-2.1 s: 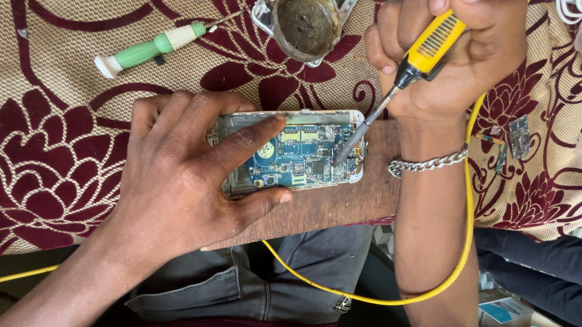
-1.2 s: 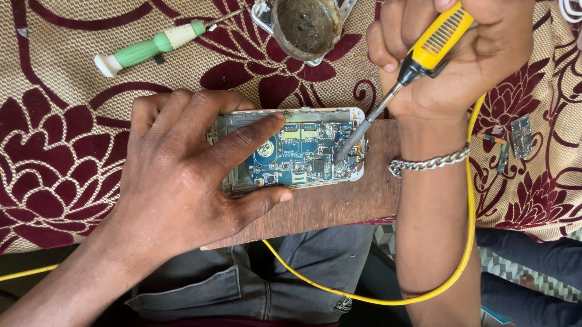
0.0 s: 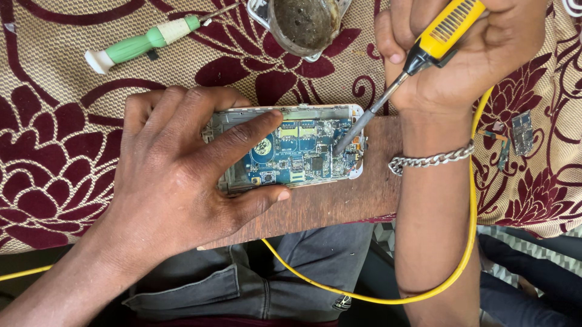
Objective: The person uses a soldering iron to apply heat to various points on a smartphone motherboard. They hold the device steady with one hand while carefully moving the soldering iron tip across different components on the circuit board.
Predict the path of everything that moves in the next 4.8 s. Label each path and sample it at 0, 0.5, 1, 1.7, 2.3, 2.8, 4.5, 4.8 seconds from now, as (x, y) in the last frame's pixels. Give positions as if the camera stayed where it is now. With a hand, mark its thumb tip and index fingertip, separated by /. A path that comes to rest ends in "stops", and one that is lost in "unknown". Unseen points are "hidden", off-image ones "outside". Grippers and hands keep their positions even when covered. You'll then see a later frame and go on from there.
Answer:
right hand: outside/(444, 50) outside/(440, 51) outside/(439, 52) outside/(445, 48) outside/(436, 52) outside/(446, 47) outside/(438, 54) (504, 3)/(435, 58)

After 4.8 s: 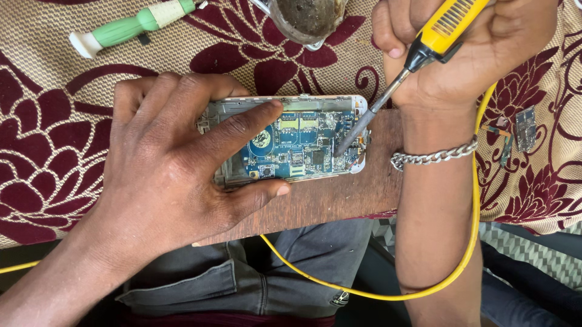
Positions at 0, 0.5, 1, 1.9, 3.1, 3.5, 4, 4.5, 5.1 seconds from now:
yellow soldering iron: (438, 36) (438, 37) (435, 37) (432, 40) (429, 44) (431, 43) (434, 38) (441, 32) (445, 31)
right hand: outside/(438, 48) outside/(438, 47) outside/(437, 45) outside/(433, 46) outside/(429, 48) outside/(429, 47) outside/(439, 38) outside/(442, 39) outside/(451, 33)

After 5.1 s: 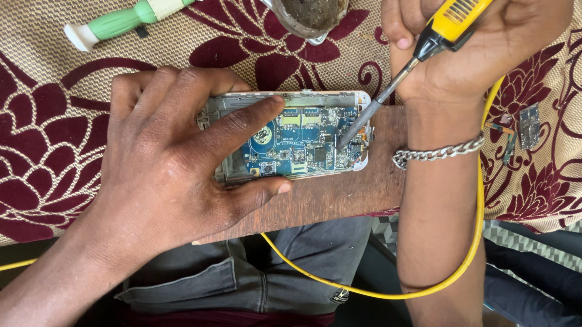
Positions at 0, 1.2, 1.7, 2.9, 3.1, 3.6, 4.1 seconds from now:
yellow soldering iron: (449, 25) (452, 21) (455, 18) (457, 12) (456, 11) (461, 7) (460, 5)
right hand: outside/(455, 27) outside/(454, 29) outside/(457, 29) outside/(459, 13) stops

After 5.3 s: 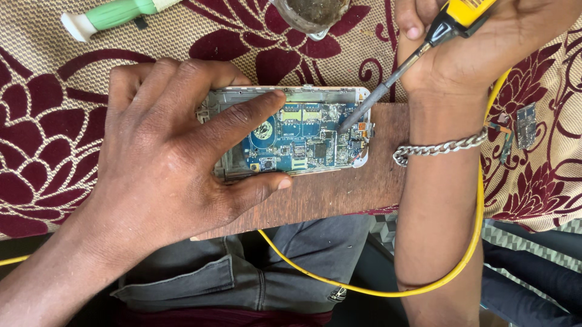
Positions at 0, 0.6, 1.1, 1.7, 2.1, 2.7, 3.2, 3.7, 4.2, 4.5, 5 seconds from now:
yellow soldering iron: (464, 10) (470, 9) (467, 9) (468, 9) (472, 9) (476, 10) (478, 8) (480, 4) stops
right hand: outside/(467, 17) outside/(474, 15) outside/(470, 16) outside/(481, 9) outside/(479, 11) outside/(488, 6) outside/(488, 3) outside stops

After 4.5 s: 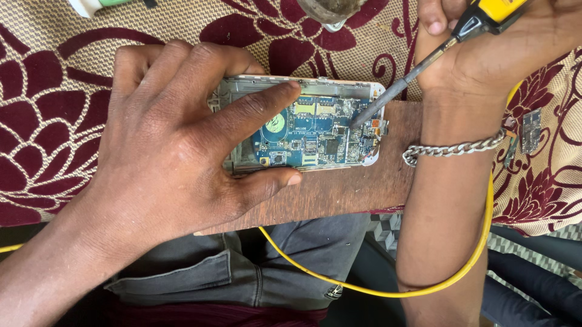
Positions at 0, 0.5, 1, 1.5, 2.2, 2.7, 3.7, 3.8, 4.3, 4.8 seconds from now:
right hand: outside outside outside/(498, 9) outside/(499, 0) outside/(495, 10) outside/(498, 8) outside/(498, 18) outside/(496, 21) outside/(495, 21) outside/(497, 16)

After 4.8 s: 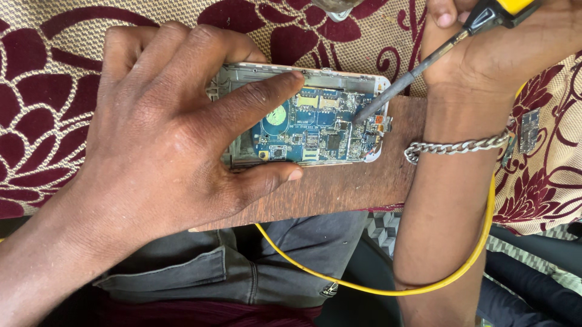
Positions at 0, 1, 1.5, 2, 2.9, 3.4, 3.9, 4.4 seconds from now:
yellow soldering iron: (511, 3) outside outside outside outside outside (521, 2) outside
opened smartphone with blue motherboard: (297, 116) (295, 99) (294, 81) (303, 85) (303, 78) (297, 75) stops
left hand: (288, 186)/(286, 91) (287, 166)/(273, 72) (287, 146)/(274, 56) (291, 145)/(285, 59) (288, 136)/(291, 47) (284, 134)/(282, 42) stops
right hand: outside/(507, 9) outside outside outside outside outside outside outside

